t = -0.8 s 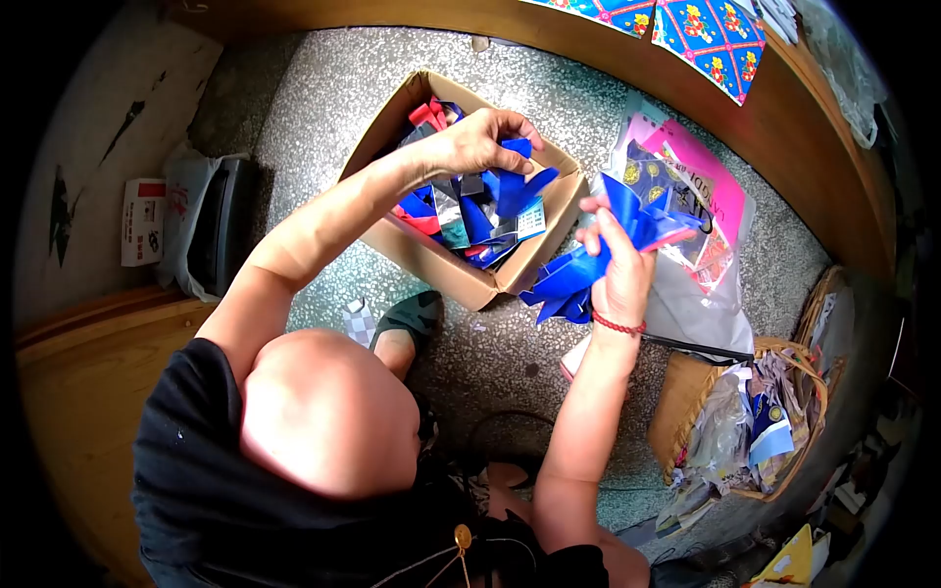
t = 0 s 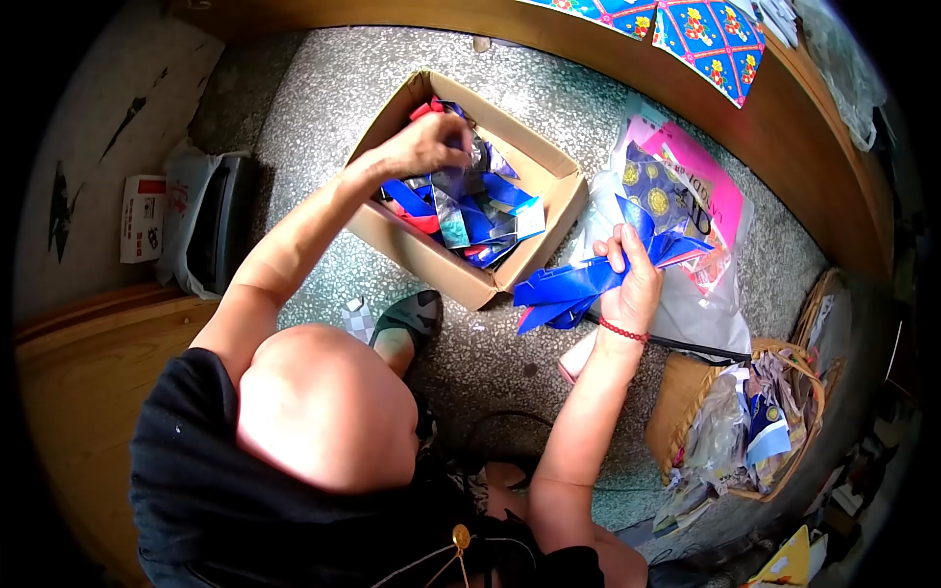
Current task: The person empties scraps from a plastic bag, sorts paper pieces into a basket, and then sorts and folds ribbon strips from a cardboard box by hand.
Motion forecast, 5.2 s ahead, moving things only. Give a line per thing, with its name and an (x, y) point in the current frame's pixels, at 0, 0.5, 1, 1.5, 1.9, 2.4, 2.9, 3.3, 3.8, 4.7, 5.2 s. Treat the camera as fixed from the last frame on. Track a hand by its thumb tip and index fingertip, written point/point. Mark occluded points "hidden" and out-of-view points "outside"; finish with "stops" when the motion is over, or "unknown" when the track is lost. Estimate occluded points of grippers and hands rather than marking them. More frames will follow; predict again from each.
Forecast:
bunch of blue ribbon strips: (606, 273) (592, 277) (597, 274) (599, 266) (606, 259) (607, 272) (627, 295) (594, 271) (587, 255) (568, 260) (630, 304)
long blue ribbon strip: hidden hidden (515, 154) (508, 159) (557, 175) (534, 254) (555, 262) (500, 283) (488, 284) (518, 313) (548, 327)
wide blue ribbon strip: hidden hidden hidden hidden hidden hidden (483, 226) (524, 200) (562, 243) hidden hidden
pointed blue ribbon piece: hidden hidden hidden hidden hidden hidden hidden (511, 153) (508, 160) (520, 249) hidden
black ribbon strip: hidden hidden hidden hidden hidden hidden hidden (544, 158) (539, 181) (518, 184) (510, 185)
left hand: (470, 162)/(469, 152) (505, 200)/(518, 190) (535, 137)/(536, 145) (523, 135)/(524, 126) (563, 157)/(562, 148) (556, 189)/(553, 182) (501, 207)/(501, 194) (526, 184)/(534, 172) (526, 167)/(523, 178) (559, 208)/(585, 166) (478, 191)/(478, 180)
right hand: (628, 227)/(635, 219) (596, 239)/(607, 233) (629, 226)/(611, 238) (614, 226)/(612, 218) (614, 214)/(619, 212) (611, 229)/(617, 220) (653, 244)/(648, 247) (589, 222)/(594, 216) (589, 224)/(588, 203) (558, 227)/(574, 202) (637, 273)/(651, 254)

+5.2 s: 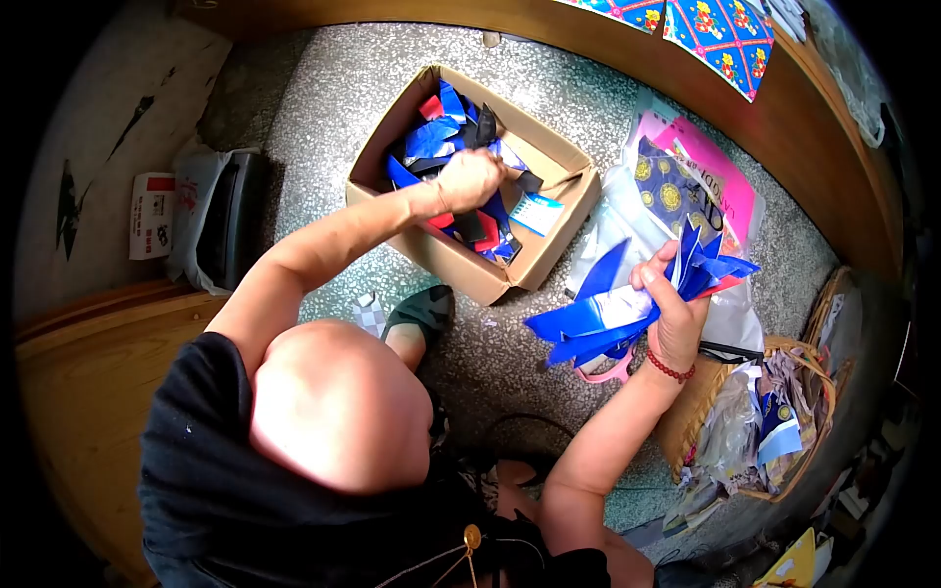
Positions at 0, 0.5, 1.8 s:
bunch of blue ribbon strips: (644, 298) (631, 296) (548, 200)
black ribbon strip: (522, 179) (545, 191) hidden
left hand: (490, 186)/(490, 175) (491, 248)/(513, 236) (578, 119)/(574, 114)
right hand: (651, 267)/(665, 248) (627, 261)/(641, 240) (551, 166)/(571, 147)

